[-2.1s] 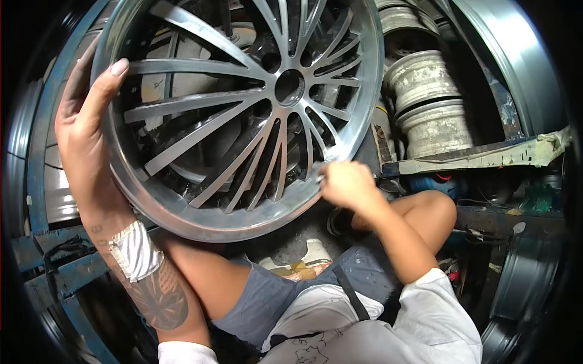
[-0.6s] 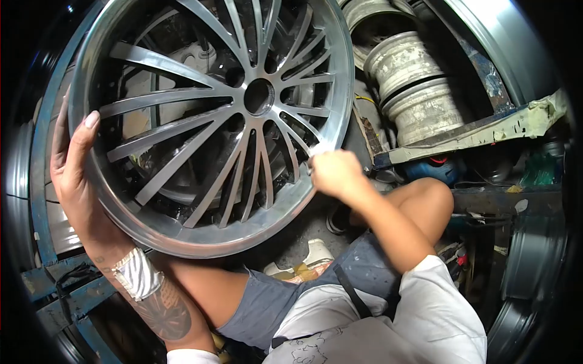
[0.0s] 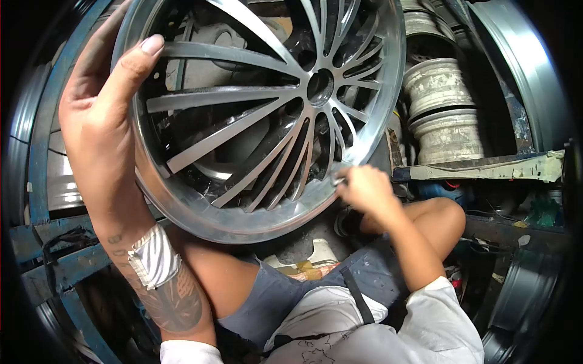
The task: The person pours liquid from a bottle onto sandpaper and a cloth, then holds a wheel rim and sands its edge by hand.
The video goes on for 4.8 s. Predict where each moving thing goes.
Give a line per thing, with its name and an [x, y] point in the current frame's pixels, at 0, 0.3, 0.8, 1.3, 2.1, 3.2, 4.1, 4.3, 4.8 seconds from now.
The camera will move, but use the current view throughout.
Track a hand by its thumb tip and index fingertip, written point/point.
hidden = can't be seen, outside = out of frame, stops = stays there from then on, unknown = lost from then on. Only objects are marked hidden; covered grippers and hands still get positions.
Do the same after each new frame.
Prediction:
silver multi-spoke wheel rim: [319, 86] [312, 84] [309, 74] [316, 78] [335, 78] [335, 75] [319, 79] [324, 78] [327, 88]
small folded sandpaper piece: [339, 180] [347, 162] [347, 155] [348, 160] [341, 170] [348, 176] [343, 183] [338, 184] [345, 172]
left hand: [140, 40]/[135, 15] [149, 28]/[140, 12] [162, 23]/[164, 3] [164, 27]/[168, 5] [169, 28]/outside [163, 26]/outside [154, 25]/outside [197, 24]/outside [155, 28]/outside
right hand: [343, 187]/[342, 176] [349, 170]/[350, 162] [351, 160]/[353, 154] [353, 166]/[353, 159] [351, 176]/[349, 171] [354, 183]/[353, 175] [349, 189]/[348, 181] [344, 191]/[344, 183] [348, 176]/[351, 173]

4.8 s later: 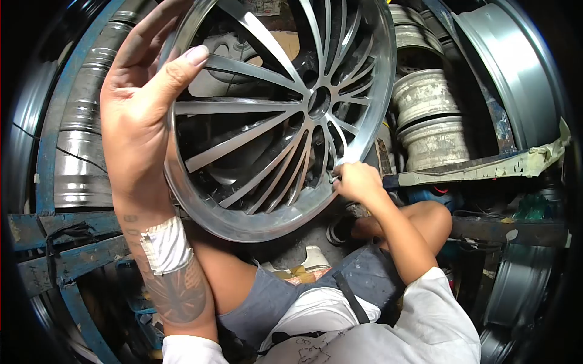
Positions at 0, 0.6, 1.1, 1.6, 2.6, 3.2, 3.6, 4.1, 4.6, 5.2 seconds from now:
silver multi-spoke wheel rim: [318, 102] [329, 102] [329, 103] [327, 106] [325, 95] [320, 97] [314, 97] [304, 95] [301, 97] [305, 101]
small folded sandpaper piece: [335, 178] [325, 187] [333, 185] [335, 177] [331, 185] [336, 175] [326, 188] [330, 192] [317, 204] [324, 189]
left hand: [187, 46]/outside [184, 50]/outside [188, 52]/outside [204, 50]/outside [191, 40]/[176, 2] [181, 44]/[173, 7] [184, 46]/[176, 3] [173, 42]/[172, 7] [203, 48]/outside [179, 54]/[170, 14]
right hand: [338, 182]/[341, 179] [333, 192]/[330, 188] [337, 192]/[338, 187] [338, 182]/[338, 175] [333, 193]/[333, 183] [339, 183]/[338, 173] [333, 197]/[332, 186] [335, 200]/[333, 189] [324, 212]/[321, 202] [326, 197]/[326, 189]

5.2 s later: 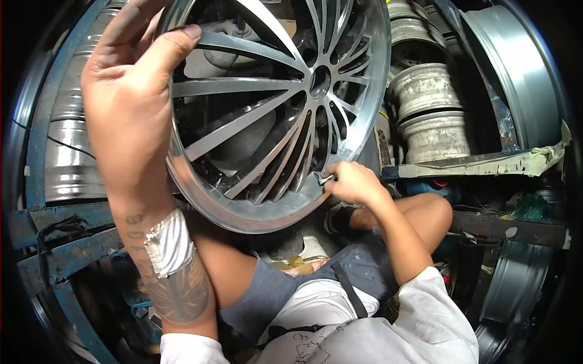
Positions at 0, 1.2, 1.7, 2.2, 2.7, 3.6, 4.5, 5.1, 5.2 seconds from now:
silver multi-spoke wheel rim: [320, 82] [326, 86] [308, 90] [307, 92] [308, 92] [326, 91] [336, 91] stops
small folded sandpaper piece: [325, 178] [319, 180] [319, 182] [316, 183] [315, 185] [321, 186] [322, 192] [306, 195] [309, 191]
left hand: [183, 24]/outside [167, 34]/outside [206, 30]/outside [206, 24]/outside [204, 32]/outside [209, 25]/outside [155, 45]/[167, 24] [153, 47]/[169, 34] [152, 50]/[167, 35]
right hand: [328, 187]/[327, 178] [325, 185]/[324, 180] [325, 188]/[324, 182] [321, 189]/[322, 186] [321, 191]/[320, 184] [328, 195]/[318, 183] [329, 200]/[319, 188] [320, 200]/[305, 191] [321, 198]/[305, 191]

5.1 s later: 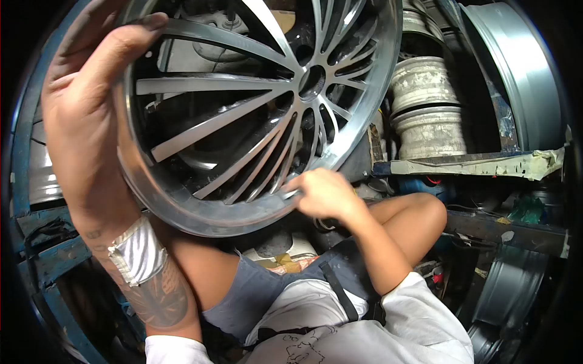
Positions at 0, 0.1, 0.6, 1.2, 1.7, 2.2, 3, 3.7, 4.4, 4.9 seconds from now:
silver multi-spoke wheel rim: [312, 83] [313, 82] [313, 86] [217, 117] [285, 88] [288, 81] [255, 95] [284, 92] [308, 87] [312, 89]
small folded sandpaper piece: [291, 193] [294, 188] [283, 195] [277, 203] [275, 196] [290, 189] [299, 182] [294, 198] [286, 199] [305, 201]
left hand: [112, 46]/[130, 30] [112, 49]/[129, 31] [120, 47]/[115, 6] [57, 136]/[67, 115] [94, 69]/[86, 20] [113, 47]/[111, 2] [149, 31]/outside unknown
right hand: [305, 199]/[290, 189] [307, 196]/[290, 188] [292, 205]/[284, 192] [283, 219]/[278, 204] [281, 204]/[275, 194] [298, 197]/[292, 188] [304, 192]/[307, 191] [295, 209]/[292, 194] [292, 210]/[288, 196] [305, 210]/[300, 194]

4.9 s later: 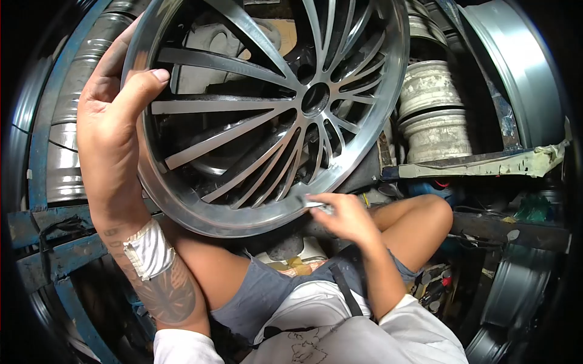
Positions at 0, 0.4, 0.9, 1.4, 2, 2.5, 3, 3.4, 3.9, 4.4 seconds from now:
silver multi-spoke wheel rim: [315, 99] [321, 98] [314, 92] [306, 90] [313, 90] [304, 90] [302, 91] [297, 92] [308, 91] [307, 91]
small folded sandpaper piece: [314, 204] [322, 186] [325, 178] [330, 169] [322, 181] [334, 181] [334, 182] [318, 200] [314, 200] [314, 198]
left hand: [163, 59]/[151, 24] [175, 45]/[156, 13] [162, 48]/[146, 14] [155, 49]/[136, 21] [154, 45]/[142, 20] [148, 45]/[138, 23] [151, 49]/[140, 26] [178, 29]/outside [150, 50]/[135, 21] [149, 55]/[135, 26]
right hand: [315, 212]/[310, 197] [326, 198]/[322, 187] [332, 184]/[327, 177] [337, 173]/[334, 171] [334, 190]/[329, 186] [339, 189]/[336, 178] [335, 191]/[333, 180] [319, 206]/[318, 195] [314, 211]/[310, 197] [314, 209]/[310, 197]

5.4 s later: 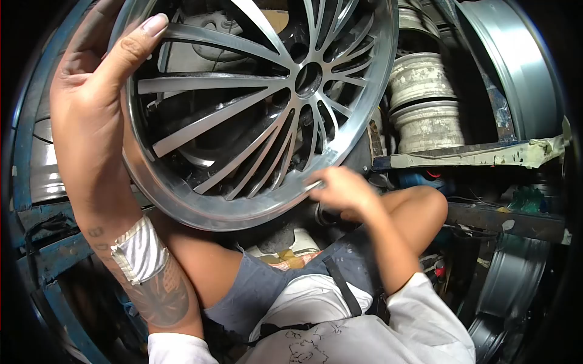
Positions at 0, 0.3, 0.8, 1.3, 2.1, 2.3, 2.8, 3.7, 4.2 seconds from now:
silver multi-spoke wheel rim: [308, 79] [306, 83] [306, 80] [315, 78] [325, 78] [327, 76] [327, 79] [320, 76] [326, 75]
small folded sandpaper piece: [313, 185] [331, 167] [332, 162] [322, 165] [322, 166] [319, 171] [327, 175] [295, 197] [303, 191]
left hand: [141, 31]/[135, 7] [142, 34]/[137, 8] [153, 21]/outside [160, 19]/outside [150, 16]/outside [158, 10]/outside [165, 17]/outside [162, 14]/outside [160, 18]/outside
right hand: [315, 193]/[312, 183] [333, 177]/[330, 167] [335, 171]/[332, 162] [324, 172]/[325, 165] [329, 171]/[328, 166] [322, 179]/[321, 169] [327, 185]/[326, 173] [301, 206]/[300, 193] [304, 201]/[304, 188]

